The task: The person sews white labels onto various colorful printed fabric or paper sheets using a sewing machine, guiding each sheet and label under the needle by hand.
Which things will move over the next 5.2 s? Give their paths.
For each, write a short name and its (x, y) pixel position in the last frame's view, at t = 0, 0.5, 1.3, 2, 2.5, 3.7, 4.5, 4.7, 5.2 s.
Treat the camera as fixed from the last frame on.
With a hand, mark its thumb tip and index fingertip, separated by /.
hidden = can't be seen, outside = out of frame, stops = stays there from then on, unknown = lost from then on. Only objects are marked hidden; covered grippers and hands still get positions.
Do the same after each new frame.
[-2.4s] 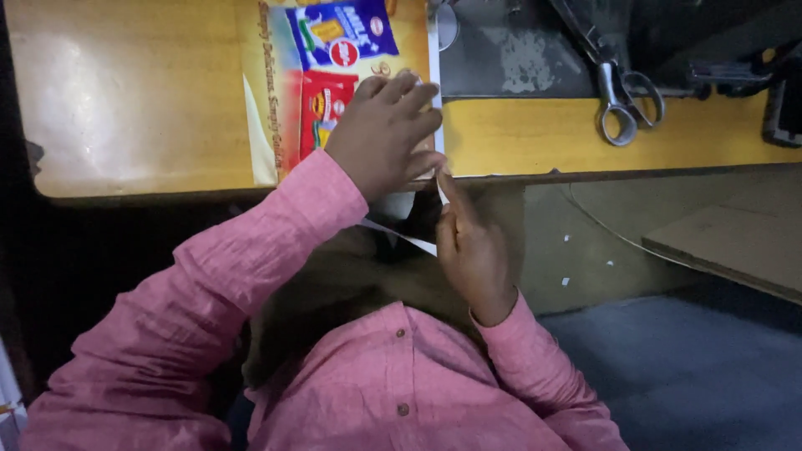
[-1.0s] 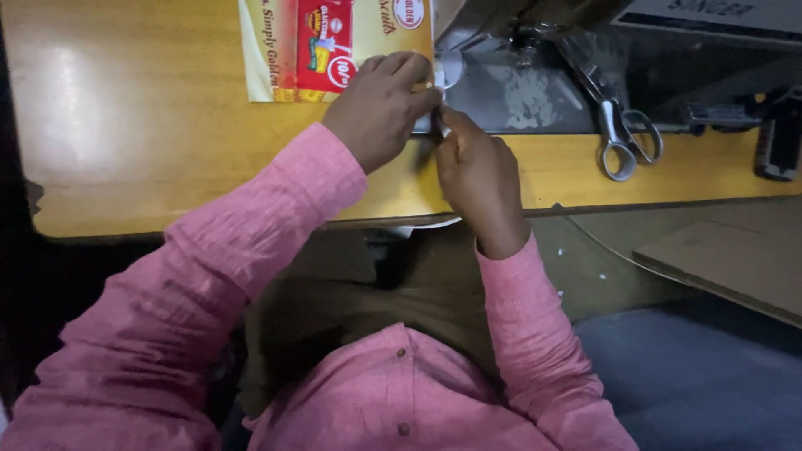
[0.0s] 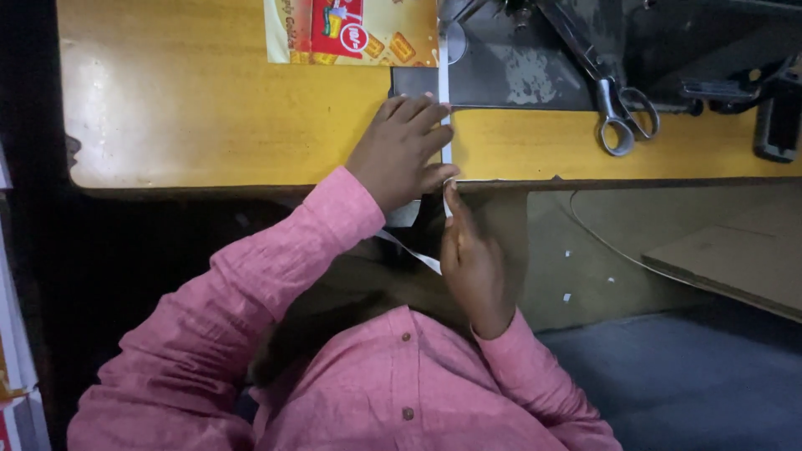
red soy sauce advert sheet: hidden hidden outside outside (318, 162) (361, 172) (363, 167) (363, 152) (361, 118)
long white fabric tape: (447, 169) (446, 166) (431, 207) (429, 193) (444, 181) (450, 201) (446, 194) (448, 183) (450, 194)
left hand: (464, 171)/(451, 135) (460, 163)/(451, 125) outside outside (426, 136)/(405, 116) (427, 207)/(431, 177) (449, 187)/(443, 141) (448, 175)/(443, 132) (446, 149)/(441, 111)
right hand: (451, 229)/(444, 189) (450, 220)/(445, 180) (433, 244)/(436, 203) (436, 239)/(437, 199) (454, 233)/(451, 195) (451, 232)/(454, 193) (447, 235)/(446, 200) (451, 224)/(448, 188) (449, 213)/(449, 173)

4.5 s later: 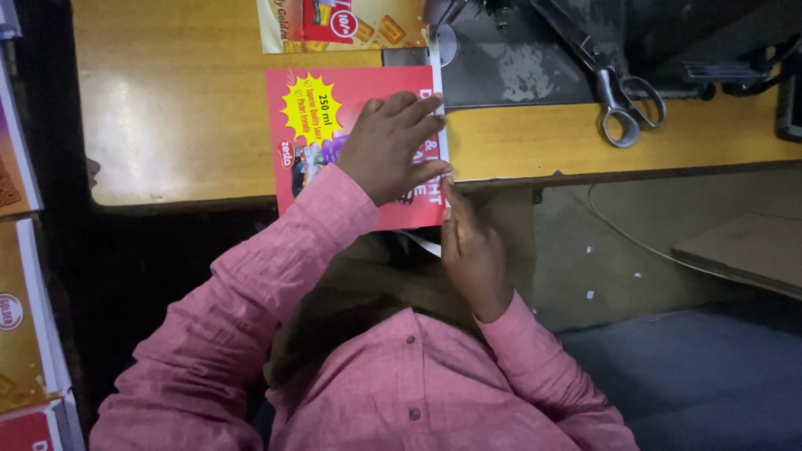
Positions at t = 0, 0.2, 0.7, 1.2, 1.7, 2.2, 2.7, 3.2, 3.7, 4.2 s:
red soy sauce advert sheet: (357, 148) (357, 134) (353, 101) (347, 91) (346, 46) (340, 12) (333, 14) (335, 18) (335, 18) hidden
long white fabric tape: (446, 175) (447, 165) (450, 181) (447, 188) (444, 153) (441, 111) (443, 112) (446, 174) stops
left hand: (450, 169)/(442, 123) (448, 156)/(441, 114) (445, 131)/(438, 93) (445, 175)/(445, 151) (436, 135)/(437, 120) (432, 88)/(426, 73) (438, 99)/(431, 93) (458, 189)/(447, 152) (459, 181)/(447, 151) (459, 178)/(447, 147)
right hand: (448, 216)/(447, 181) (452, 204)/(448, 169) (449, 193)/(449, 154) (451, 214)/(442, 176) (452, 167)/(441, 136) (446, 117)/(436, 86) (441, 118)/(437, 97) (448, 234)/(442, 196) (442, 225)/(439, 192) (444, 227)/(441, 190)

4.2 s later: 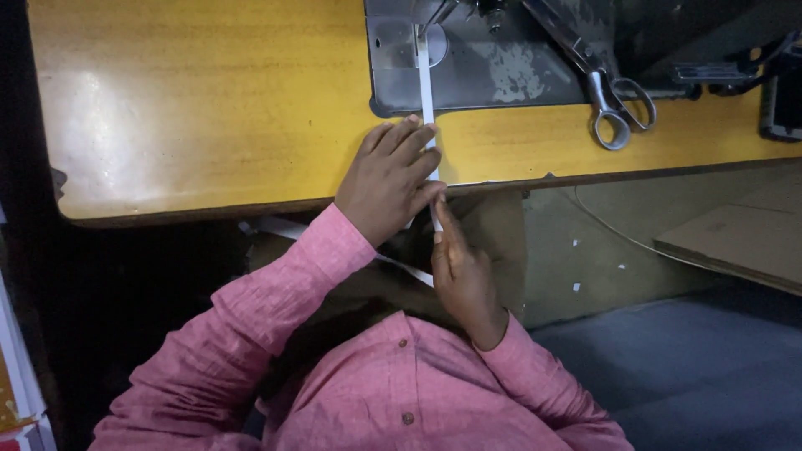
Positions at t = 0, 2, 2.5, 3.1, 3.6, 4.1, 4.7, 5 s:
long white fabric tape: (434, 173) (465, 133) (465, 133) (454, 94) (450, 91) (443, 92) (437, 126) (433, 169)
large metal scissors: (598, 83) (598, 83) (600, 83) (551, 86) outside (535, 14) (590, 43) (590, 43)
left hand: (451, 186)/(439, 154) outside unknown
right hand: (437, 237)/(433, 198) (543, 161)/(543, 154) (611, 127)/(613, 121) (531, 127)/(559, 127) (652, 30)/(648, 15) unknown

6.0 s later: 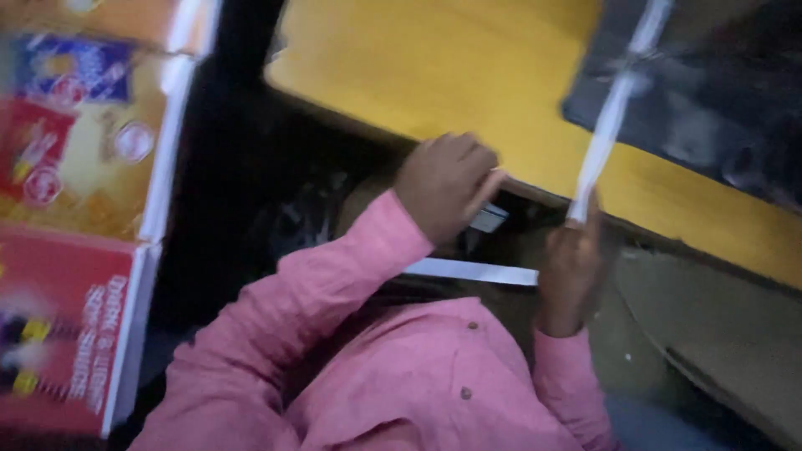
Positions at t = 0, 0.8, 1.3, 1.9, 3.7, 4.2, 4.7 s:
red and white tomato sachet advert sheet: hidden hidden hidden hidden hidden (548, 110) (542, 134)
long white fabric tape: (580, 207) (576, 196) (581, 189) (578, 187) hidden (575, 209) (571, 221)
left hand: (501, 174)/(489, 167) (611, 183)/(606, 149) (608, 187)/(603, 155) (603, 168)/(612, 136) unknown
right hand: (574, 224)/(591, 193) (565, 248)/(583, 209) (572, 239)/(589, 194) (568, 241)/(587, 205) unknown

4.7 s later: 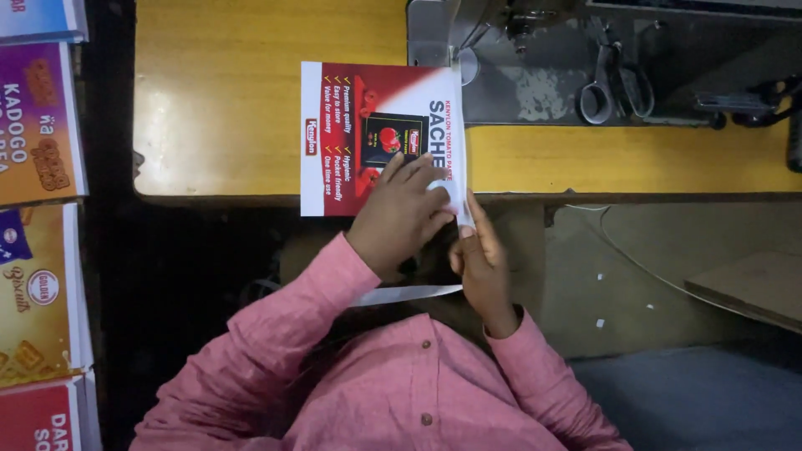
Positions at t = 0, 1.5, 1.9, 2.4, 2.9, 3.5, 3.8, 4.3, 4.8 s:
red and white tomato sachet advert sheet: (380, 140) (378, 94) (377, 63) (378, 26) (375, 19) (373, 10) stops
blue and yellow Zesta jam advert sheet: (38, 20) (38, 20) (38, 20) (38, 20) (38, 20) (38, 20) (38, 20) (9, 11) (14, 14)
long white fabric tape: (464, 200) (457, 181) (459, 150) (459, 112) (460, 108) (461, 164) (461, 187) stops
left hand: (455, 217)/(443, 202) (450, 174)/(458, 164) (447, 139)/(458, 131) (442, 96)/(452, 88) (449, 94)/(450, 87) (459, 212)/(466, 191) (264, 98)/(261, 70) (110, 22)/outside outside
right hand: (467, 229)/(470, 194) (465, 215)/(457, 173) (464, 167)/(455, 144) (464, 124)/(459, 100) (464, 119)/(460, 96) (461, 234)/(460, 202) (461, 243)/(464, 209) (463, 234)/(467, 205) (464, 234)/(470, 203)

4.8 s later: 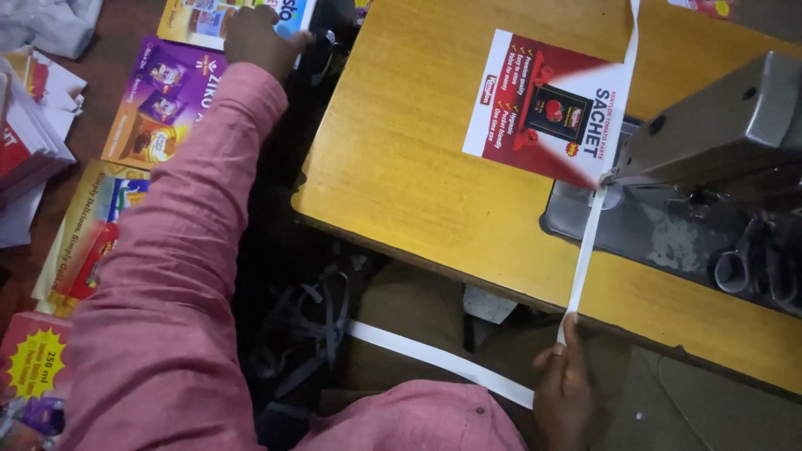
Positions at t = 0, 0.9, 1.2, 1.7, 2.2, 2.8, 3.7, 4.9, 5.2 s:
blue and yellow Zesta jam advert sheet: (233, 20) (231, 33) (360, 37) (486, 275) (517, 270) (504, 265) (508, 252) (515, 225) (514, 217)
long white fabric tape: (573, 304) (570, 310) (571, 308) (580, 297) (579, 335) (573, 331) (576, 315) (579, 306) (581, 316)
left hand: (311, 32)/(278, 25) (267, 11)/(263, 25) (361, 64)/(364, 61) (559, 339)/(540, 319) (569, 337)/(575, 314) (573, 293)/(585, 261) (586, 292)/(594, 257) (587, 272)/(593, 240) (579, 276)/(587, 259)
right hand: (561, 348)/(571, 317) (557, 352)/(570, 325) (560, 355)/(569, 322) (570, 358)/(567, 326) (579, 360)/(586, 329) (570, 361)/(579, 325) (567, 366)/(574, 325) (567, 347)/(581, 308) (567, 362)/(581, 314)

